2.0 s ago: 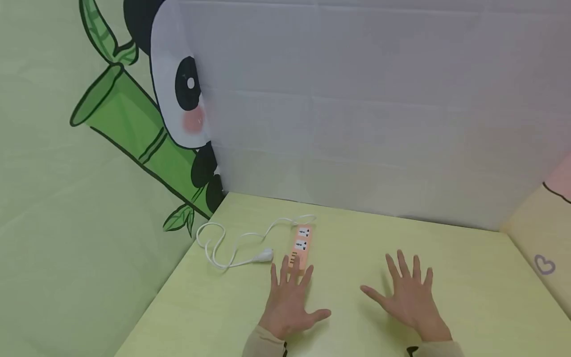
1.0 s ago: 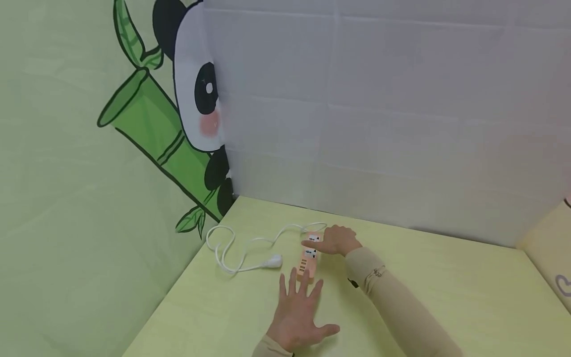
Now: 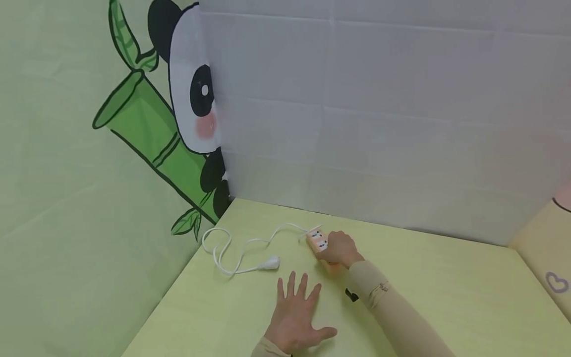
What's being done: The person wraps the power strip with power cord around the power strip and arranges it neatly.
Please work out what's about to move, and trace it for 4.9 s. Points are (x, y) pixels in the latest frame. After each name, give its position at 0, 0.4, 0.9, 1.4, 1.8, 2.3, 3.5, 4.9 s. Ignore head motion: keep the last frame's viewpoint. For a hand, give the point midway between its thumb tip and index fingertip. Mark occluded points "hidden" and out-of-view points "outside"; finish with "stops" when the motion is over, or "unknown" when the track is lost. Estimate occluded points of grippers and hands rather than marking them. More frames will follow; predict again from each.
pink power strip with white cord: (324, 248) (348, 239) (376, 241) (390, 258) (399, 261) (405, 270) (403, 273) (399, 269)
left hand: (320, 305) (320, 306) (320, 307) (321, 304) (322, 291) (313, 262) (311, 257) (320, 247)
right hand: (315, 252) (341, 248) (371, 249) (389, 266) (394, 267) (399, 276) (396, 277) (392, 273)

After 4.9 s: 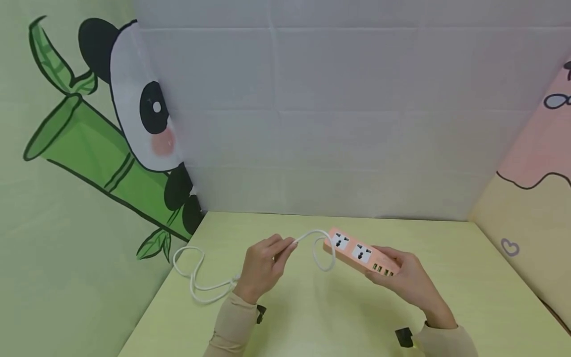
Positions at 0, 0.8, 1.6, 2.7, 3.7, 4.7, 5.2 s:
pink power strip with white cord: (360, 254) (358, 258) (355, 268) (368, 245) (375, 239) (360, 233) (358, 238)
left hand: (288, 245) (291, 241) (293, 248) (301, 263) (312, 270) (299, 252) (302, 251)
right hand: (359, 259) (357, 263) (354, 271) (365, 249) (372, 241) (359, 237) (356, 242)

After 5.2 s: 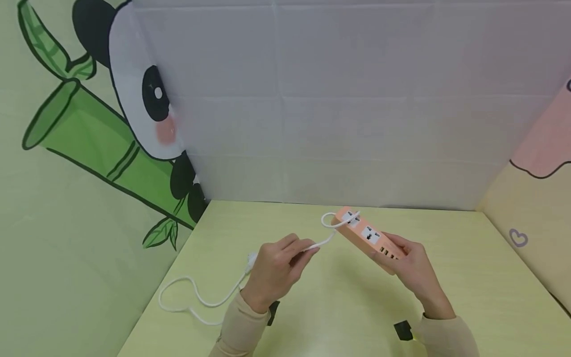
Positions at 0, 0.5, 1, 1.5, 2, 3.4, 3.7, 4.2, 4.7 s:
pink power strip with white cord: (369, 237) (370, 245) (370, 258) (361, 263) (355, 261) (358, 291) (358, 294) (361, 291) (359, 280)
right hand: (366, 241) (367, 248) (367, 260) (359, 265) (354, 265) (356, 292) (357, 294) (360, 291) (357, 279)

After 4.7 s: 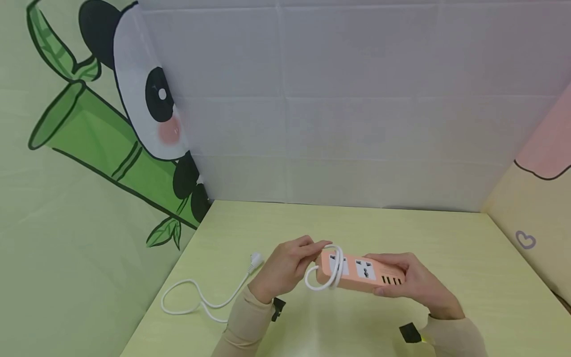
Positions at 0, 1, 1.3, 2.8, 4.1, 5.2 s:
pink power strip with white cord: (362, 272) (365, 254) (366, 244) (398, 248) (379, 262) (363, 260)
left hand: (317, 250) (314, 261) (309, 261) (331, 275) (316, 277) (310, 256)
right hand: (360, 271) (362, 253) (362, 245) (395, 247) (377, 261) (360, 262)

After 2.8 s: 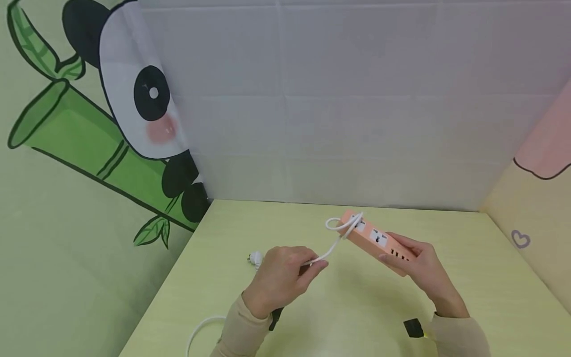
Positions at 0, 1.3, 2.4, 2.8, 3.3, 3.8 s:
pink power strip with white cord: (377, 241) (359, 254) (344, 253) (344, 255) (344, 260) (340, 266)
left hand: (314, 267) (300, 269) (295, 249) stops
right hand: (375, 241) (359, 253) (343, 255) (342, 258) (343, 262) (338, 268)

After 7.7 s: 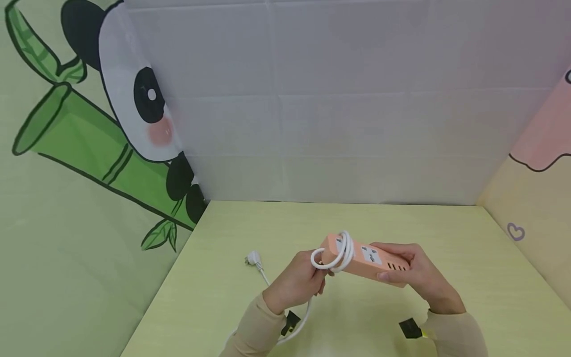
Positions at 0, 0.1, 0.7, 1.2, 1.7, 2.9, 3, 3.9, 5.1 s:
pink power strip with white cord: (368, 260) (367, 261) (365, 255) (369, 249) (375, 240) (381, 240) (383, 234) (375, 242) (374, 255)
left hand: (325, 266) (324, 268) (325, 269) (331, 273) (335, 269) (334, 282) (335, 279) (325, 268) (327, 274)
right hand: (365, 258) (365, 259) (363, 253) (367, 247) (372, 240) (378, 239) (379, 235) (373, 241) (373, 253)

